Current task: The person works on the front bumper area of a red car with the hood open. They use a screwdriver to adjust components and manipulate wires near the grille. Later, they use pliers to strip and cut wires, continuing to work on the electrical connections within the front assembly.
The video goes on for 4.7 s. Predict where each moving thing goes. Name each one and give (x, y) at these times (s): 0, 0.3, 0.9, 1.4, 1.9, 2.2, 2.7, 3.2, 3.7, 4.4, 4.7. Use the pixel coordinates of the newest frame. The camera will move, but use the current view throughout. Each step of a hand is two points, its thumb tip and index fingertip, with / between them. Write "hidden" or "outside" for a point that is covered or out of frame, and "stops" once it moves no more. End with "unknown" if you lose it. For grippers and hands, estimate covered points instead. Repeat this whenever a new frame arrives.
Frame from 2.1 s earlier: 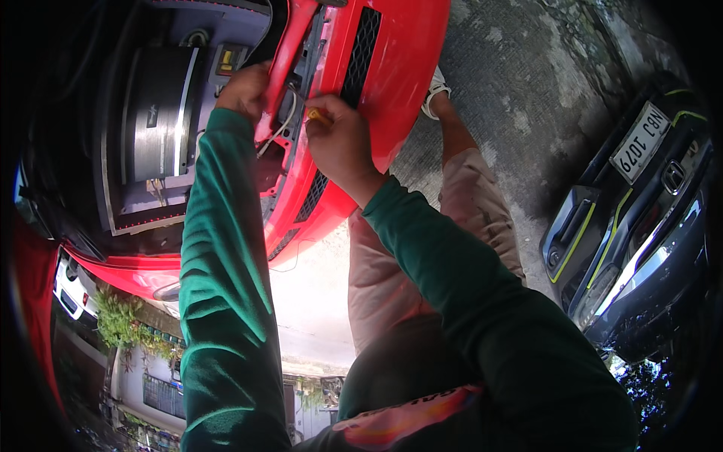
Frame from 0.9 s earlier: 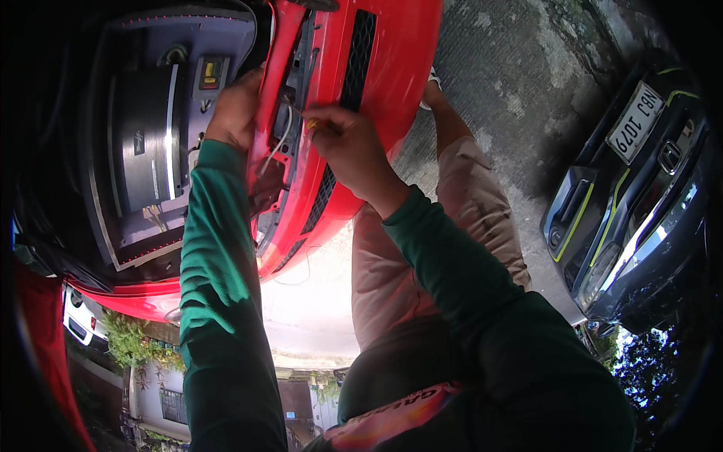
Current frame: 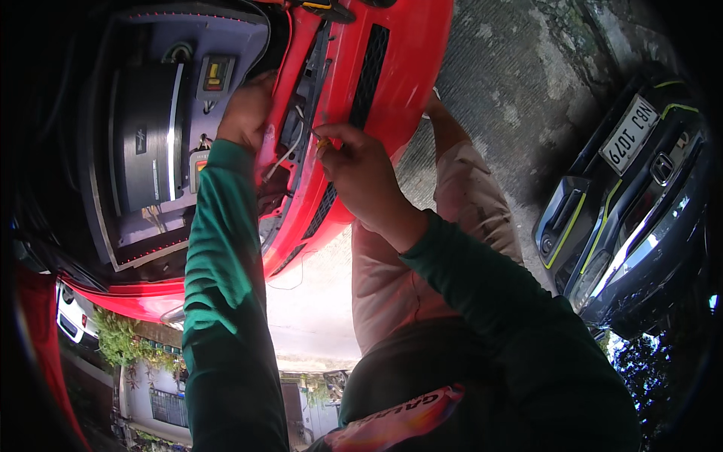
yellow-handled screwdriver: (320, 141) (317, 127) (318, 121) (312, 121) (304, 114) (307, 130) (333, 136) (328, 111) (306, 105) (334, 123) (310, 116)
left hand: (274, 78)/(289, 74) (272, 74)/(286, 72) (264, 74)/(278, 73) (257, 82)/(271, 74) (262, 79)/(277, 75) (263, 75)/(277, 74) (284, 111)/(269, 73) (280, 109)/(261, 90) stops
right hand: (322, 148)/(316, 139) (318, 131)/(312, 120) (319, 127)/(309, 114) (327, 145)/(314, 123) (322, 146)/(309, 122) (325, 157)/(317, 134) (333, 148)/(325, 130) (330, 119)/(318, 106) (337, 127)/(322, 116) (350, 142)/(337, 120) (337, 143)/(324, 123)

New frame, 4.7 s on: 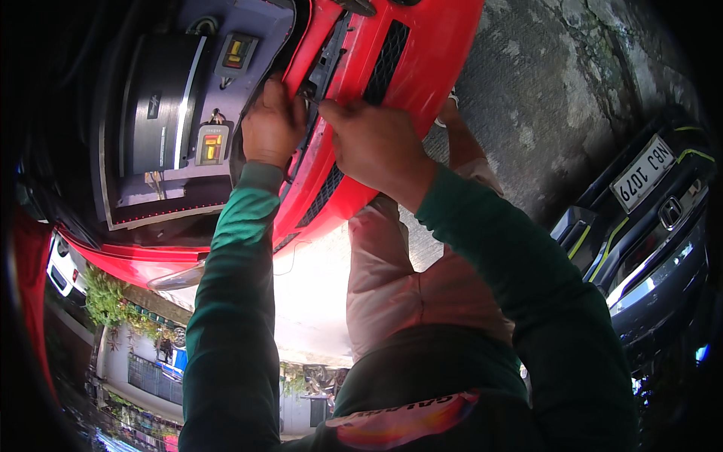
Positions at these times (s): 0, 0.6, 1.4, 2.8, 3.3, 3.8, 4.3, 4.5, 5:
yellow-handled screwdriver: (321, 104) (322, 124) (322, 128) (326, 86) (332, 89) (322, 80) (330, 84) (330, 85) hidden
left hand: (297, 94)/(279, 74) (300, 92)/(280, 74) (299, 91)/(279, 88) (297, 96)/(279, 75) (306, 104)/(295, 95) (313, 91)/(293, 86) (314, 89)/(294, 88) (314, 88)/(295, 86) (309, 87)/(291, 79)
right hand: (344, 135)/(334, 113) (319, 128)/(318, 118) (321, 141)/(324, 129) (334, 99)/(338, 99) (338, 99)/(338, 95) (347, 87)/(346, 81) (338, 91)/(347, 87) (341, 91)/(348, 88) (335, 106)/(341, 96)

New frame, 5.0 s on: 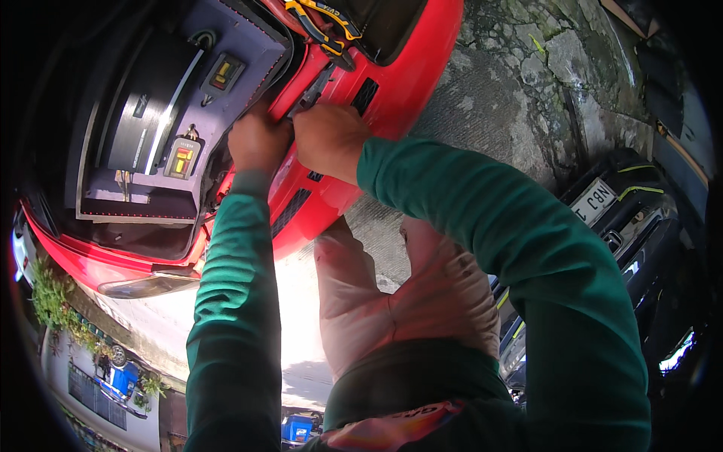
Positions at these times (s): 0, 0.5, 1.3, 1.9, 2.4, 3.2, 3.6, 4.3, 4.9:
yellow-handled screwdriver: hidden hidden (326, 118) (259, 79) (258, 79) (255, 87) (244, 97) (253, 110) (220, 175)
left hand: (283, 119)/(269, 108) (270, 105)/(277, 107) (305, 85)/(306, 101) (298, 115)/(316, 112) (273, 138)/(269, 120) (299, 147)/(299, 128) (313, 170)/(299, 128) (318, 140)/(316, 110) (326, 108)/(303, 108)
right hand: (304, 140)/(310, 132) (310, 123)/(310, 118) (331, 122)/(335, 113) (270, 64)/(265, 64) (265, 69)/(259, 65) (257, 80)/(251, 77) (241, 92)/(241, 80) (243, 97)/(248, 93) (218, 169)/(214, 178)

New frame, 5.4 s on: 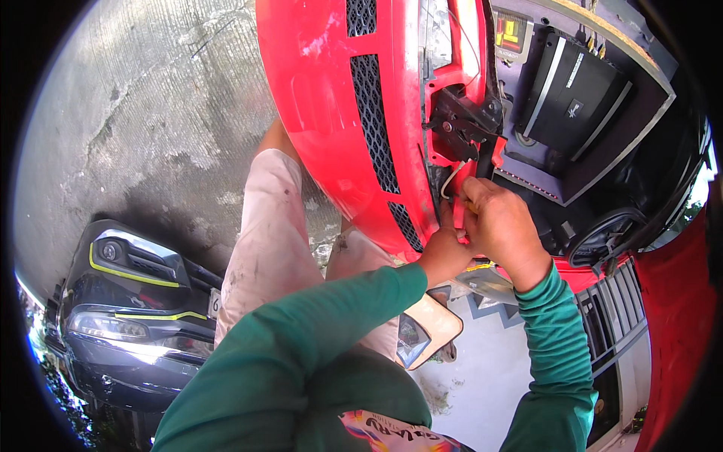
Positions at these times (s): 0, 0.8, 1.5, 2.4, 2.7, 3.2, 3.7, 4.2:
yellow-handled screwdriver: (468, 203) (481, 187) (511, 234) (511, 367) (504, 409) (440, 309) (387, 244) (421, 174)
left hand: (483, 244)/(441, 199) (468, 238)/(454, 202) (436, 231)/(437, 190) (428, 195)/(420, 183) (424, 183)/(418, 173) (427, 198)/(423, 178) (421, 190)/(425, 167) (455, 168)/(467, 170)
right hand: (473, 211)/(473, 200) (470, 188)/(475, 177) (496, 227)/(507, 221) (462, 429)/(469, 421) (493, 447)/(502, 442) (436, 319)/(446, 309) (383, 254)/(389, 232) (427, 173)/(427, 165)

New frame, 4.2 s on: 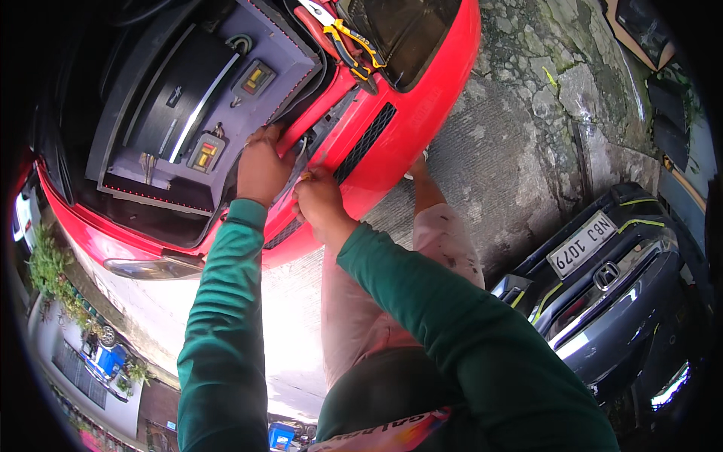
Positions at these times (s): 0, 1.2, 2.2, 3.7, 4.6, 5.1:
yellow-handled screwdriver: (304, 177) (315, 115) (314, 126) (328, 153) (320, 120) (324, 132)
left hand: (285, 150)/(283, 127) (294, 125)/(296, 113) (301, 126)/(307, 119) (301, 142)/(308, 125) stops
right hand: (295, 185)/(296, 176) (298, 135)/(316, 129) (304, 142)/(317, 130) (330, 165)/(333, 145) (328, 140)/(333, 135) (331, 145)/(325, 130)

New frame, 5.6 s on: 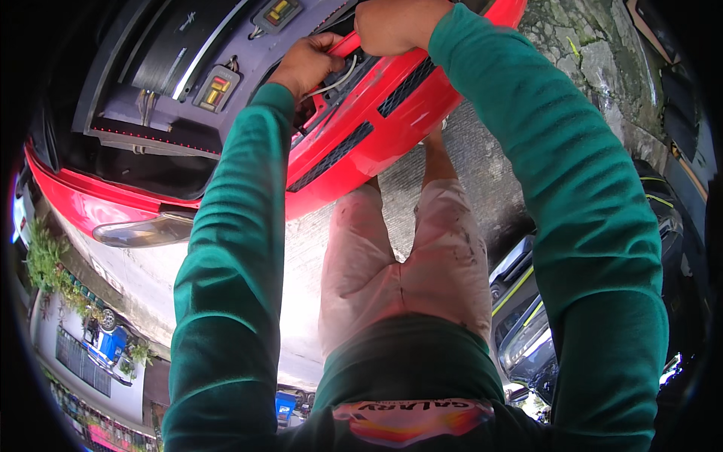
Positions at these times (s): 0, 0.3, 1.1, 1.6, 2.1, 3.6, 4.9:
yellow-handled screwdriver: hidden hidden hidden (364, 61) (402, 73) (403, 46) (403, 46)
left hand: (342, 67)/(349, 47) (344, 70)/(349, 48) (340, 84)/(337, 77) (323, 99)/(317, 68) (278, 151)/(270, 119) (384, 283)/(349, 257) (421, 356)/(422, 350)
right hand: (370, 42)/(375, 38) (365, 46)/(370, 41) (383, 57)/(367, 59) (377, 78)/(366, 53) (405, 86)/(395, 62) (485, 234)/(504, 201) (463, 264)/(470, 238)

